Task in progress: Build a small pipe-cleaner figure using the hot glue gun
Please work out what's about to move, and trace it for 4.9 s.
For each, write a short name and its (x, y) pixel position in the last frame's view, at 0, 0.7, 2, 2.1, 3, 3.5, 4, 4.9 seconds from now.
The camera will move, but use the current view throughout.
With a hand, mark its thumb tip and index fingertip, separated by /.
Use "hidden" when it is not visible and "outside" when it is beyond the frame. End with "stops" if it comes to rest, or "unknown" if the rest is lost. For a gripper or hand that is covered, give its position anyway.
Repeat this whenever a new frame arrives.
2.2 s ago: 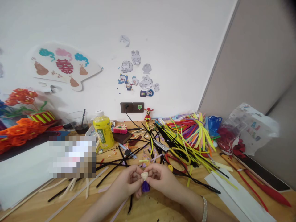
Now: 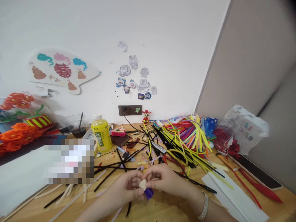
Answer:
purple and cream pipe-cleaner figure: (146, 189) (146, 186) (145, 186) (145, 185) (146, 184) (146, 184) (146, 184) (147, 179)
left hand: (148, 194)/(147, 183) (150, 186)/(146, 181) (148, 184)/(144, 182) (148, 184)/(145, 182) (150, 182)/(148, 180) (150, 184)/(147, 181) (151, 184)/(147, 181) (141, 167)/(138, 177)
right hand: (145, 187)/(142, 182) (145, 182)/(141, 180) (143, 182)/(141, 181) (143, 182)/(141, 180) (144, 180)/(142, 176) (144, 180)/(142, 179) (145, 181)/(142, 178) (147, 175)/(143, 173)

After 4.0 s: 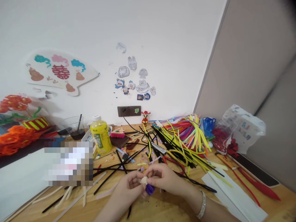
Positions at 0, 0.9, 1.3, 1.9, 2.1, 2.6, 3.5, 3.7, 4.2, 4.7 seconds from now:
purple and cream pipe-cleaner figure: (147, 185) (148, 180) (148, 187) (147, 177) (145, 175) (143, 173) (148, 179) (146, 176) (141, 172) (146, 179)
left hand: (152, 185)/(147, 182) (141, 168)/(139, 178) (151, 185)/(150, 185) (147, 175)/(147, 175) (144, 173)/(144, 173) (145, 172)/(142, 172) (149, 180)/(147, 178) (147, 177)/(144, 173) (141, 172)/(141, 168) (147, 180)/(147, 174)
right hand: (146, 182)/(143, 179) (147, 176)/(144, 174) (146, 184)/(143, 182) (146, 173)/(150, 177) (148, 178)/(147, 183) (145, 184)/(145, 191) (148, 171)/(150, 173) (148, 170)/(148, 175) (144, 188)/(142, 189) (149, 170)/(149, 177)

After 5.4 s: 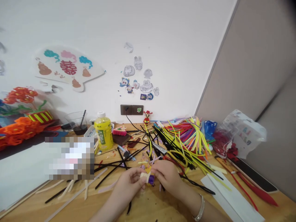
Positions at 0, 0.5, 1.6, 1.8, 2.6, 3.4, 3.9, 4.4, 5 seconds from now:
purple and cream pipe-cleaner figure: (147, 178) (146, 172) (147, 176) (143, 170) (145, 176) (142, 171) (143, 173) (144, 176) (146, 176)
left hand: (152, 178)/(147, 177) (146, 172)/(144, 168) (147, 177)/(146, 172) (145, 170)/(143, 166) (145, 176)/(148, 172) (141, 172)/(143, 166) (144, 175)/(145, 170) (146, 177)/(146, 173) (144, 179)/(148, 173)
right hand: (152, 171)/(150, 177) (149, 174)/(146, 180) (152, 167)/(152, 173) (149, 173)/(145, 177) (150, 171)/(151, 174) (147, 179)/(146, 185) (151, 175)/(147, 177) (148, 173)/(150, 176) (150, 169)/(149, 172)

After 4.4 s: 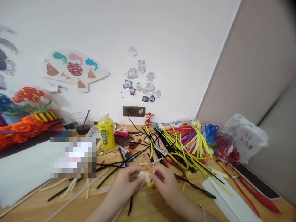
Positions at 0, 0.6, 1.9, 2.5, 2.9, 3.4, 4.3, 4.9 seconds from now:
left hand: (147, 178)/(147, 174) (145, 180)/(149, 175) (148, 174)/(149, 176) (146, 175)/(151, 173) (141, 170)/(141, 176) (134, 165)/(133, 176) (150, 179)/(150, 184) (150, 182)/(150, 184)
right hand: (149, 174)/(151, 178) (151, 171)/(150, 173) (151, 174)/(148, 172) (150, 180)/(145, 178) (152, 177)/(148, 176) (153, 174)/(150, 173) (150, 175)/(148, 177) (149, 174)/(151, 179)

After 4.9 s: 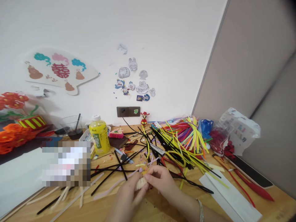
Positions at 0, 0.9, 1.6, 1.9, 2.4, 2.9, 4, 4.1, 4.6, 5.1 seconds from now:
purple and cream pipe-cleaner figure: (141, 183) (140, 184) (141, 184) (141, 185) (142, 186) (142, 187) (142, 187) stops
left hand: (146, 184)/(147, 185) (144, 184)/(145, 183) (144, 185)/(147, 177) (144, 186)/(146, 180) (146, 187)/(147, 183) (146, 186)/(146, 186) (147, 188)/(147, 192) (147, 189)/(147, 191) (146, 190)/(146, 193) (147, 188)/(147, 194)
right hand: (144, 176)/(147, 180) (144, 180)/(141, 181) (144, 179)/(145, 177) (143, 179)/(146, 178) (144, 178)/(143, 176) stops

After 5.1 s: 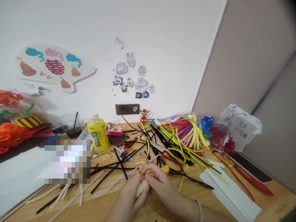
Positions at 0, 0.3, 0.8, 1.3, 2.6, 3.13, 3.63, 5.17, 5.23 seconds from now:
purple and cream pipe-cleaner figure: (142, 187) (142, 186) (144, 186) (144, 188) (143, 176) (142, 179) (143, 184) (144, 180) (144, 179)
left hand: (148, 186)/(147, 192) (147, 185)/(147, 188) (148, 186)/(152, 181) (147, 188)/(148, 190) (143, 179)/(145, 177) (146, 178)/(147, 177) (143, 175)/(142, 184) (144, 174)/(141, 185) (143, 172)/(140, 184)
right hand: (145, 176)/(143, 176) (145, 175)/(143, 177) (145, 177)/(141, 176) (145, 181)/(142, 177) (149, 169)/(145, 173) (150, 181)/(144, 176) (150, 188)/(142, 183) (148, 174)/(145, 180) (147, 174)/(144, 177)

